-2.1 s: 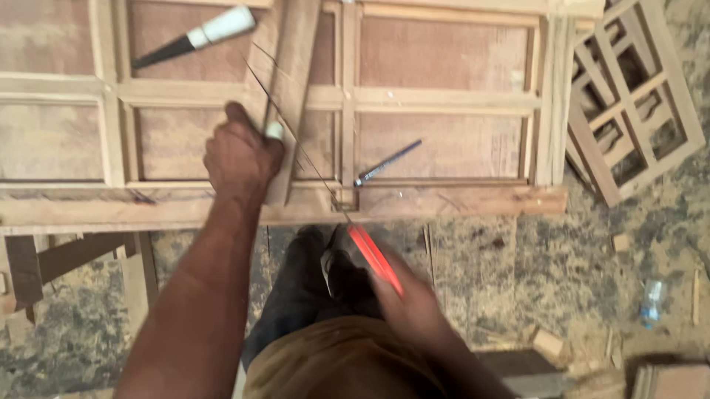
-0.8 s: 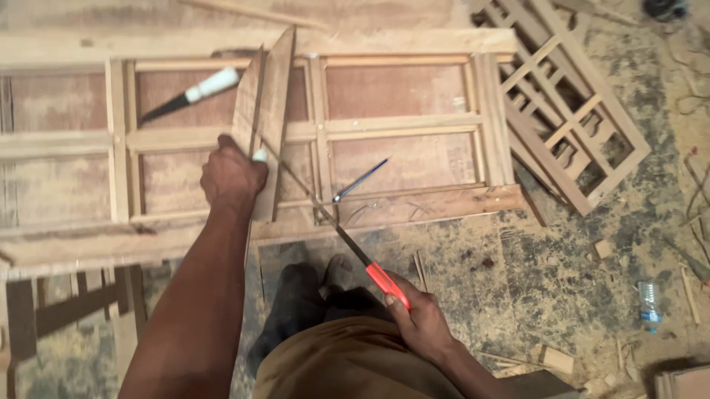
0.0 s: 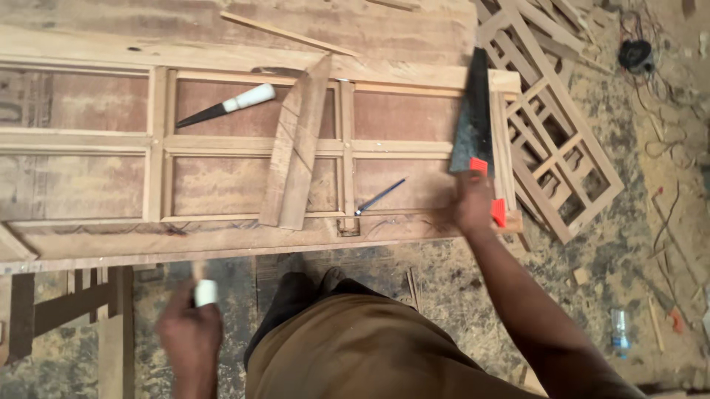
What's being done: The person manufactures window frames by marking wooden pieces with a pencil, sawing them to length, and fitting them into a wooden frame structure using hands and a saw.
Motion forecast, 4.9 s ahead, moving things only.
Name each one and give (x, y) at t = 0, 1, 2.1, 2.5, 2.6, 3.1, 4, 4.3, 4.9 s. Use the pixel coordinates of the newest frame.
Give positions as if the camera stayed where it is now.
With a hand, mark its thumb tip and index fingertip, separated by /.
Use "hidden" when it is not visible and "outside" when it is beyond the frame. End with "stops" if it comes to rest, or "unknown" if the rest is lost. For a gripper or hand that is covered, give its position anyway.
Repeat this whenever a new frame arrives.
blue pencil: (380, 196) hidden (175, 306) (210, 290) (228, 266) (225, 251) (229, 248) (228, 249) (212, 251)
thin wooden strip: (201, 283) (187, 222) (186, 220) (189, 221) (190, 221) (192, 222) (193, 219) (192, 220) (194, 213)
left hand: (208, 295)/(201, 278) (146, 179)/(149, 177) (205, 177)/(188, 176) (205, 183)/(186, 186) (204, 182)/(187, 185) stops
right hand: (447, 196)/(452, 178) (233, 311)/(235, 293) (164, 295)/(172, 308) (196, 264)/(196, 280) (219, 246)/(210, 251) (214, 232)/(211, 232) (217, 229)/(211, 229) (215, 231)/(209, 229) (204, 230)/(200, 228)

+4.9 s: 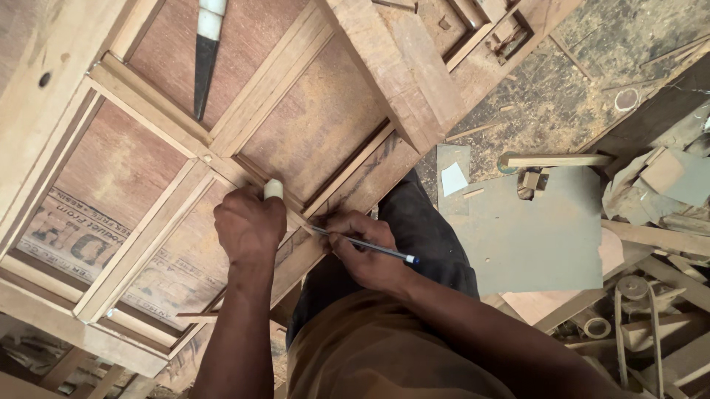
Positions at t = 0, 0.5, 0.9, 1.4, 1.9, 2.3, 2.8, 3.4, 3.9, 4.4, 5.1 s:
blue pencil: (364, 244) (362, 249) (356, 258) (387, 300) hidden hidden hidden hidden outside outside outside
thin wooden strip: (306, 225) (307, 223) (306, 223) (308, 237) (334, 287) outside outside (223, 215) outside outside outside
left hand: (274, 193)/(268, 203) (273, 193)/(268, 201) (273, 192)/(268, 203) (268, 190)/(258, 207) (220, 352)/(205, 332) outside outside (243, 316)/(234, 281) (404, 166)/(380, 126) (480, 110)/(453, 89) (398, 113)/(322, 104)
right hand: (336, 235)/(330, 236) (329, 238)/(328, 237) (326, 244)/(323, 242) (349, 247)/(341, 238) (379, 293)/(374, 279) outside outside (429, 373)/(416, 352) outside outside outside

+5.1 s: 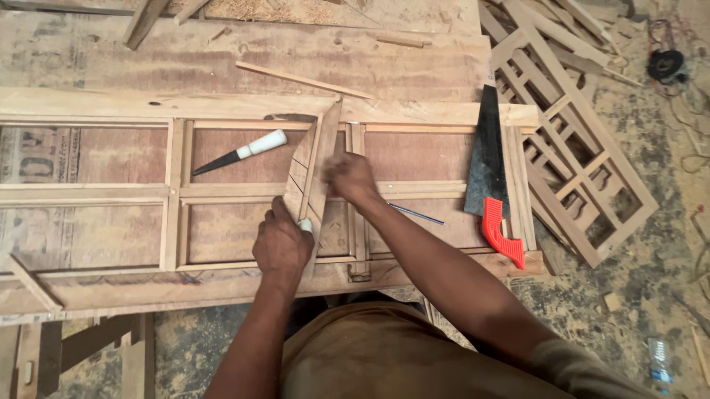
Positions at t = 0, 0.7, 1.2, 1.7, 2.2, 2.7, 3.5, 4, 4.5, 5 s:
hand saw with orange handle: (488, 177) (487, 142) (364, 192) (339, 201) (335, 198) (347, 211) (335, 202) (334, 210) (327, 216) (334, 223)
thin wooden strip: (311, 172) (306, 158) (314, 158) (313, 153) (312, 153) (312, 152) (312, 153) (311, 155) (310, 170) (310, 166)
left hand: (301, 227)/(276, 196) (302, 207)/(279, 183) (307, 203)/(286, 193) (313, 196)/(286, 192) (307, 202)/(286, 192) (307, 203)/(285, 192) (309, 204)/(285, 193) (314, 200)/(287, 193) (311, 212)/(287, 205) (308, 210)/(284, 200)
right hand: (337, 175)/(329, 170) (485, 198)/(505, 185) (410, 261)/(405, 244) (384, 262)/(379, 240) (378, 253)/(376, 233) (397, 268)/(389, 251) (377, 248)/(373, 226) (381, 252)/(373, 230) (376, 260)/(368, 241) (384, 276)/(378, 254)

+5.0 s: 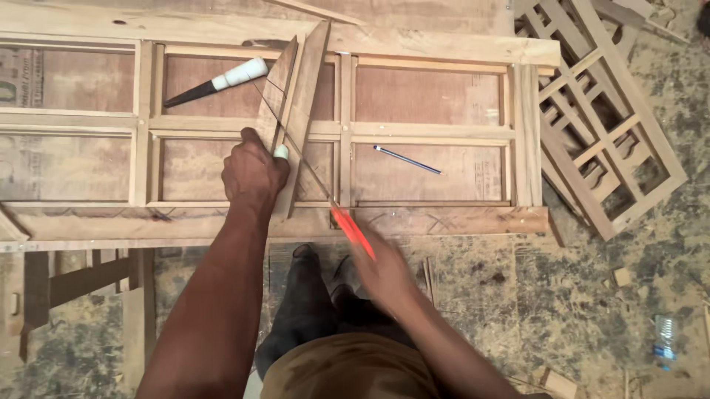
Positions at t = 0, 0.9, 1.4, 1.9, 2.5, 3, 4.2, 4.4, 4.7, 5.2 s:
hand saw with orange handle: (313, 177) (494, 159) (475, 111) (459, 89) stops
white-handled file: (217, 83) (217, 83) (217, 83) (217, 83) (217, 83) (217, 83) (177, 43) (175, 68) (147, 82) (127, 52)
thin wooden strip: (288, 109) (265, 274) (108, 130) (130, 116) (133, 112) hidden (140, 113) (137, 113) stops
left hand: (281, 159)/(256, 144) (253, 286)/(246, 277) (108, 135)/(99, 135) (132, 123)/(129, 122) (131, 123)/(138, 117) (148, 130)/(147, 137) (133, 127)/(139, 124) (130, 121)/(136, 121) stops
right hand: (351, 242)/(350, 217) (484, 245)/(502, 229) (467, 178)/(480, 155) (352, 124)/(359, 99) (175, 108)/(173, 86) (178, 119)/(186, 96) (126, 43)/(132, 32) (130, 50)/(138, 47) (107, 54)/(115, 54) (73, 45)/(66, 19)

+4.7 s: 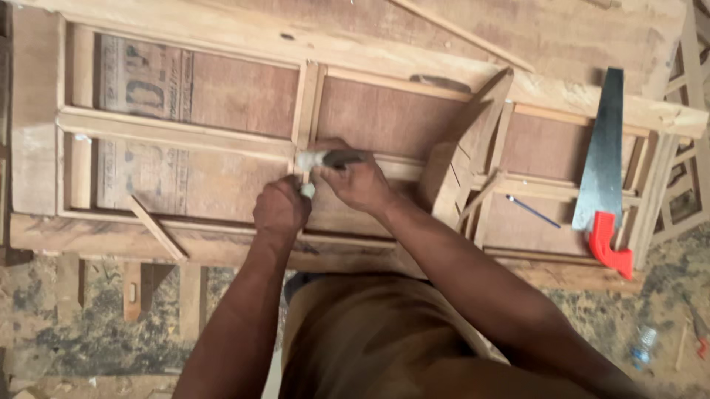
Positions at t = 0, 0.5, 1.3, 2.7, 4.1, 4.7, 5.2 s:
white-handled file: (328, 158) (331, 143) (333, 187) (634, 249) (620, 216) (642, 223) (642, 223)
short wooden strip offcut: (479, 197) (479, 197) (479, 197) (479, 197) (539, 199) (634, 198) (634, 198)
long thin wooden strip: (464, 33) (464, 33) (464, 33) (464, 33) (464, 33) (466, 76) (484, 39)
wooden miter box: (460, 172) (460, 172) (460, 172) (451, 173) (516, 235) stops
left hand: (304, 191)/(300, 187) (300, 192)/(297, 189) (301, 198)/(299, 189) (438, 220)/(442, 212) (519, 247)/(520, 216) (448, 273)/(428, 237) (424, 251)/(399, 225)
right hand: (320, 151)/(324, 148) (313, 160)/(309, 133) (324, 201)/(321, 176) (599, 240)/(598, 239) (578, 195)/(581, 181) (528, 99)/(527, 92) (519, 93)/(504, 100)

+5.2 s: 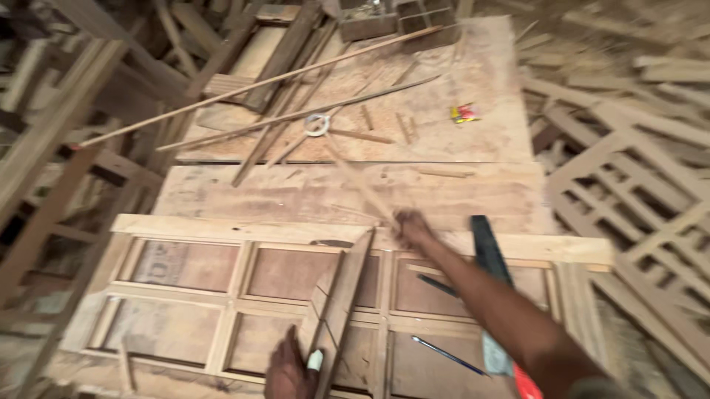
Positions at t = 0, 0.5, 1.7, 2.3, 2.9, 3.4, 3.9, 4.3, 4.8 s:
hand saw with orange handle: (496, 299) (496, 299) (496, 299) (496, 299) (496, 299) (488, 289) (513, 292) (486, 306) (324, 377)
long thin wooden strip: (366, 191) (340, 284) (346, 343) (337, 361) (315, 372) (306, 377) (322, 306) stops
left hand: (317, 353)/(291, 327) (335, 293)/(337, 275) (330, 345)/(333, 325) (317, 362)/(313, 323) (329, 331)/(308, 313) (320, 331)/(299, 315) stops
right hand: (400, 219)/(394, 226) (368, 364)/(351, 382) outside outside outside (521, 373)/(543, 344) (569, 363)/(582, 331) outside/(539, 367) outside

